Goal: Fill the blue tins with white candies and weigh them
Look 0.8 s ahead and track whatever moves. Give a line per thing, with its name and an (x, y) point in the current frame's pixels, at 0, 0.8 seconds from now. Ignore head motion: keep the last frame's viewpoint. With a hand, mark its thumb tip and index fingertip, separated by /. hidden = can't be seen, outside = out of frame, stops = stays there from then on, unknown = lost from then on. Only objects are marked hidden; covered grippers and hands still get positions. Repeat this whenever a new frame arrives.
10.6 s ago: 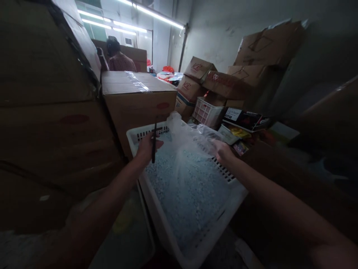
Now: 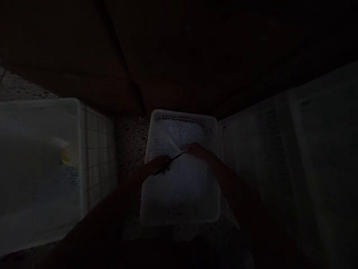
right hand: (184, 151)/(181, 151) (176, 160)/(179, 156)

